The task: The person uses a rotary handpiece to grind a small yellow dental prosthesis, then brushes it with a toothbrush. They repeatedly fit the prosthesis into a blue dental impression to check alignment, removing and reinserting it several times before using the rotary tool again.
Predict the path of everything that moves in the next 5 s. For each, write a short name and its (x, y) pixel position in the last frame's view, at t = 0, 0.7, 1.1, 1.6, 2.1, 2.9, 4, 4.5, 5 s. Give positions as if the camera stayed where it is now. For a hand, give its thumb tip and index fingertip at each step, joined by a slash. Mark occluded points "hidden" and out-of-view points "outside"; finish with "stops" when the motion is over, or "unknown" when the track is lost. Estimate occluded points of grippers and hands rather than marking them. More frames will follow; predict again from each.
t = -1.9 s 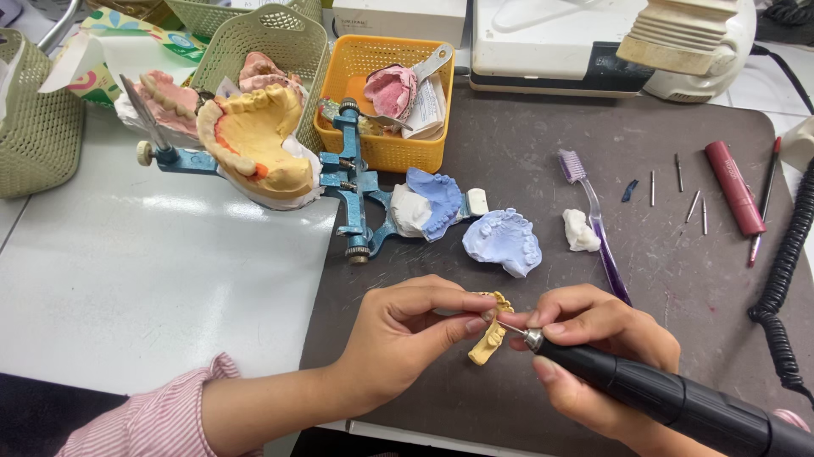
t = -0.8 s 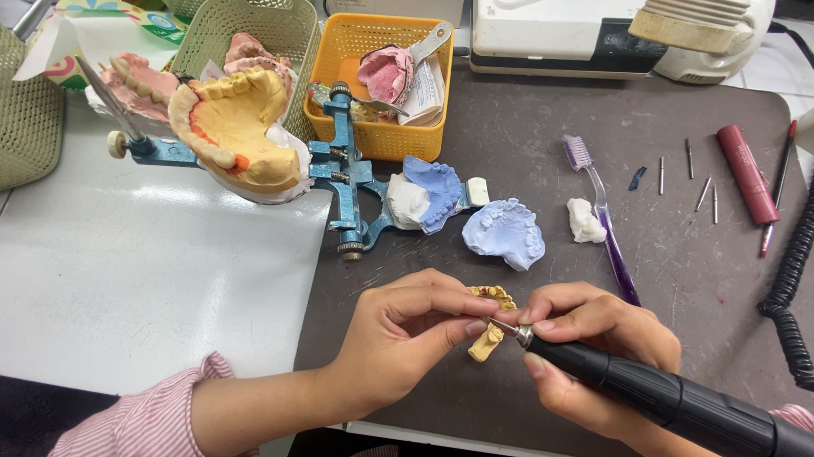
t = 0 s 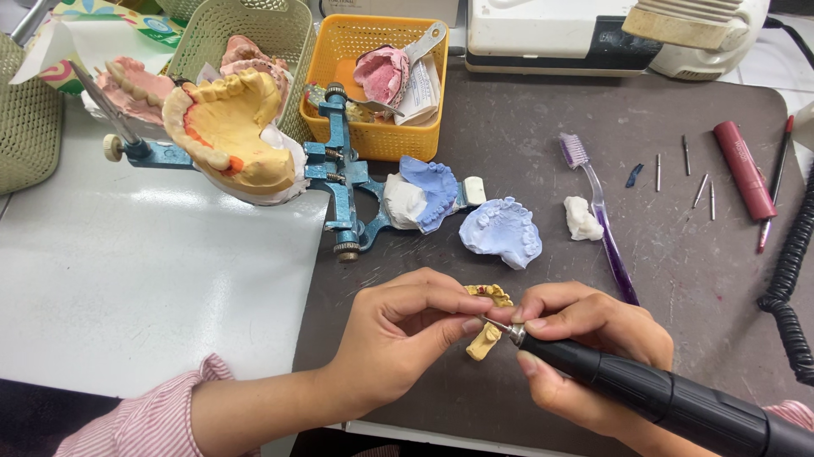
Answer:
black rotary handpiece: (661, 397) (660, 398) (661, 397) (661, 398) (660, 400) (659, 401) (681, 390) (673, 400) (673, 396)
left hand: (471, 327)/(486, 310) (471, 328)/(486, 311) (470, 328)/(487, 310) (473, 328)/(487, 312) (471, 329)/(486, 312) (472, 330)/(484, 312) (471, 330)/(470, 311) (472, 332)/(468, 317) (472, 336)/(462, 325)
right hand: (523, 356)/(537, 327) (524, 356)/(537, 329) (524, 354)/(536, 327) (524, 356)/(538, 327) (524, 357)/(537, 330) (523, 358)/(538, 329) (541, 358)/(549, 329) (530, 362)/(541, 338) (532, 366)/(540, 340)

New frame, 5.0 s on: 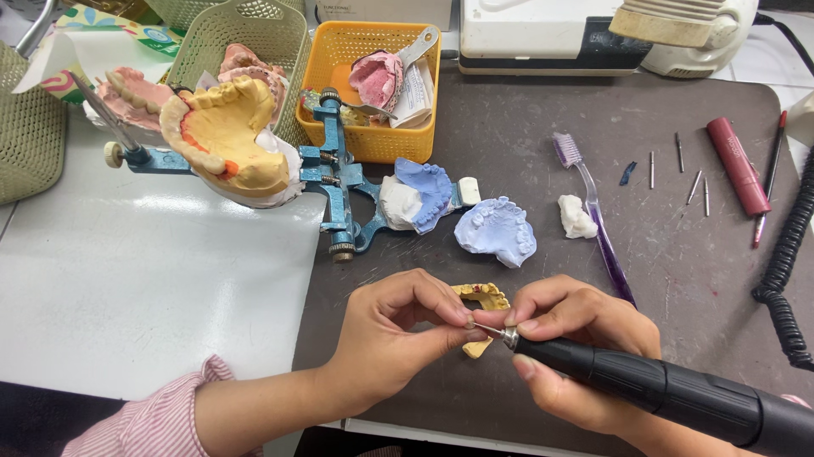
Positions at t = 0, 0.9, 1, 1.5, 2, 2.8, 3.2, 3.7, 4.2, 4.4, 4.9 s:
black rotary handpiece: (660, 387) (658, 388) (659, 388) (657, 388) (658, 389) (659, 392) (660, 387) outside outside outside outside
left hand: (466, 332)/(455, 321) (465, 334)/(458, 327) (465, 335)/(457, 326) (466, 332)/(454, 327) (465, 332)/(455, 325) (466, 333)/(456, 326) (465, 333)/(457, 324) (458, 328)/(472, 305) (457, 335)/(479, 311) (455, 338)/(475, 312) (456, 331)/(469, 305)
right hand: (524, 361)/(531, 335) (520, 359)/(528, 335) (521, 359)/(530, 338) (520, 356)/(527, 332) (519, 357)/(528, 330) (520, 359)/(527, 333) (520, 358)/(527, 329) (711, 176)/(691, 190) (695, 184)/(708, 149) (710, 170)/(723, 137) outside/(803, 158)

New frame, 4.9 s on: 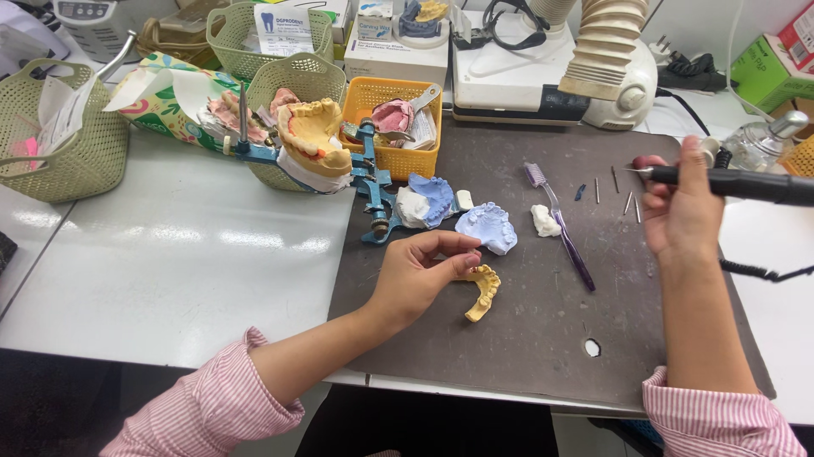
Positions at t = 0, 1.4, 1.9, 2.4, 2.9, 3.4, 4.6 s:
black rotary handpiece: (738, 184) (750, 142) (709, 133) stops
small yellowish dental crown: (478, 253) (476, 270) hidden hidden hidden hidden (502, 236)
white tissue wad: (546, 221) (546, 221) (546, 221) (546, 221) (546, 221) (546, 221) (528, 226)
round white control knob: (632, 99) (632, 99) (632, 99) (632, 99) (628, 91) (639, 73) (639, 73)
left hand: (471, 261)/(479, 246) (469, 269)/(467, 263) (497, 261)/(513, 253) (510, 267)/(516, 256) (516, 271)/(522, 260) (488, 238)/(498, 229) (497, 241)/(499, 236)
right hand: (695, 139)/(681, 161) (697, 124)/(681, 126) (660, 105)/(667, 103) (681, 99)/(684, 105) (619, 100)/(627, 98) (586, 158)/(598, 159) (534, 232)/(524, 212)

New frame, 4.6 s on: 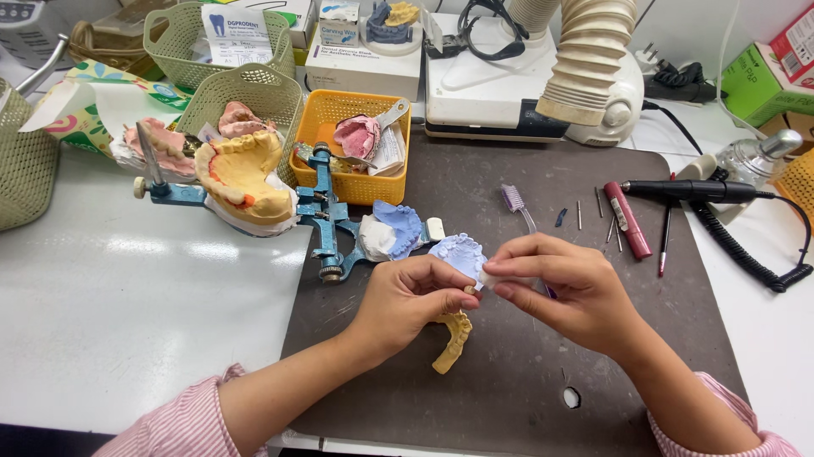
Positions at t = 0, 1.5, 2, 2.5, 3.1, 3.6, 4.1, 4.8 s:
small yellowish dental crown: (469, 291) (473, 290) (478, 294) (471, 275) (466, 273) (462, 268) (448, 257) (449, 254)
purple toothbrush: (530, 228) (530, 228) (530, 228) (530, 228) (542, 259) (548, 220) (545, 254) (567, 233)
left hand: (464, 297)/(467, 290) (467, 299)/(475, 292) (469, 298)/(477, 299) (461, 277)/(469, 277) (456, 276)/(470, 271) (455, 275)/(466, 262) (440, 260)/(451, 254) (442, 260)/(452, 253)
right hand: (502, 294)/(492, 271) (490, 297)/(524, 293) (500, 308)/(513, 299) (504, 290)/(528, 290) (533, 221)/(537, 210) (543, 238)/(538, 210) (525, 262)/(523, 237) (534, 253)/(531, 229)

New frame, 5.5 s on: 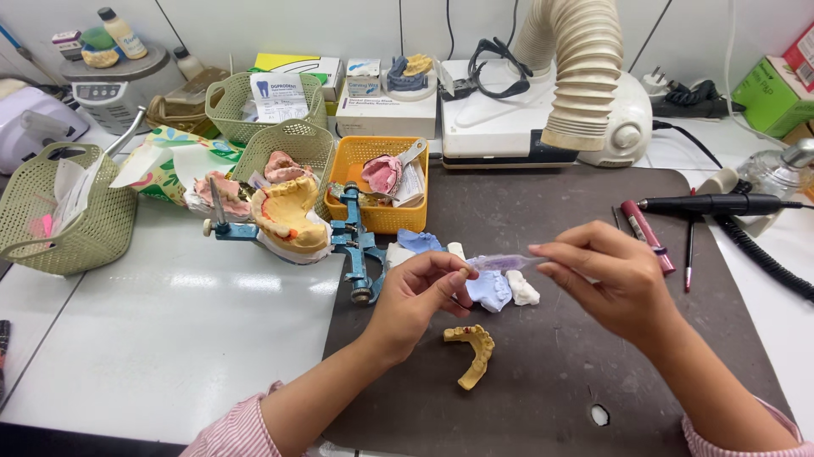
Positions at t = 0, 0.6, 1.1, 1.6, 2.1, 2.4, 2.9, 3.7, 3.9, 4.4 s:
small yellowish dental crown: (466, 270) (469, 269) (463, 265) (462, 260) (461, 264) (462, 262) (462, 261) (463, 263) (458, 263) (455, 257)
purple toothbrush: (560, 258) (558, 255) (557, 248) (551, 260) (543, 265) (541, 268) (557, 251) (555, 256) (537, 272) (555, 253)
left hand: (458, 277)/(466, 274) (461, 275)/(471, 270) (458, 272)/(468, 269) (456, 264)/(467, 260) (460, 266)/(470, 267) (458, 264)/(468, 264) (458, 262)/(466, 260) (459, 266)/(467, 266) (455, 264)/(464, 262) (453, 259)/(462, 258)
right hand: (541, 268)/(535, 242) (539, 266)/(531, 245) (532, 267)/(528, 245) (529, 274)/(524, 254) (527, 269)/(524, 247) (522, 276)/(518, 254) (539, 255)/(537, 232) (525, 266)/(523, 242) (521, 276)/(518, 252) (526, 260)/(524, 239)

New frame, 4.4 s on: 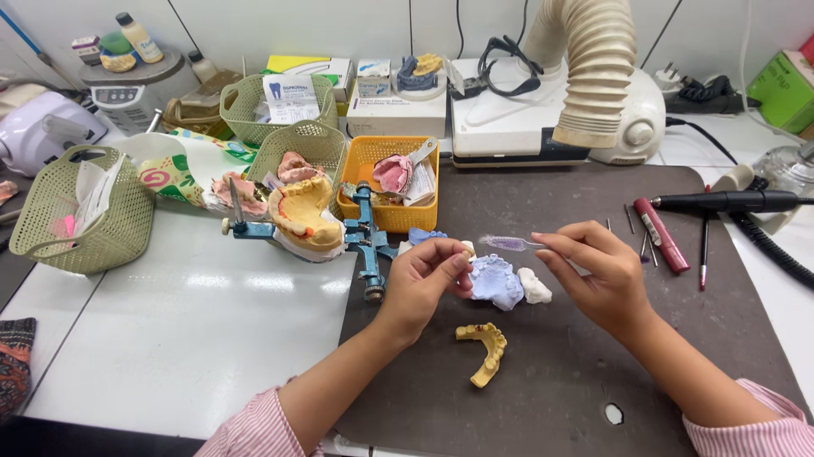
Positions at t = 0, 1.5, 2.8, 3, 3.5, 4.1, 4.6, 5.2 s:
small yellowish dental crown: (464, 255) (464, 258) (461, 257) (469, 265) (476, 276) (476, 273) hidden hidden
purple toothbrush: (563, 250) (570, 250) (542, 269) (571, 249) (572, 242) (569, 245) (570, 245) (558, 256)
left hand: (462, 257)/(471, 256) (461, 262)/(470, 261) (458, 259)/(467, 258) (464, 270)/(472, 267) (474, 281)/(481, 271) (473, 280)/(482, 270) (453, 263)/(462, 283) (476, 281)/(496, 275)
right hand: (535, 257)/(533, 236) (538, 265)/(534, 243) (525, 272)/(519, 250) (543, 249)/(539, 232) (553, 244)/(548, 226) (548, 248)/(541, 227) (550, 243)/(542, 220) (551, 259)/(538, 236)

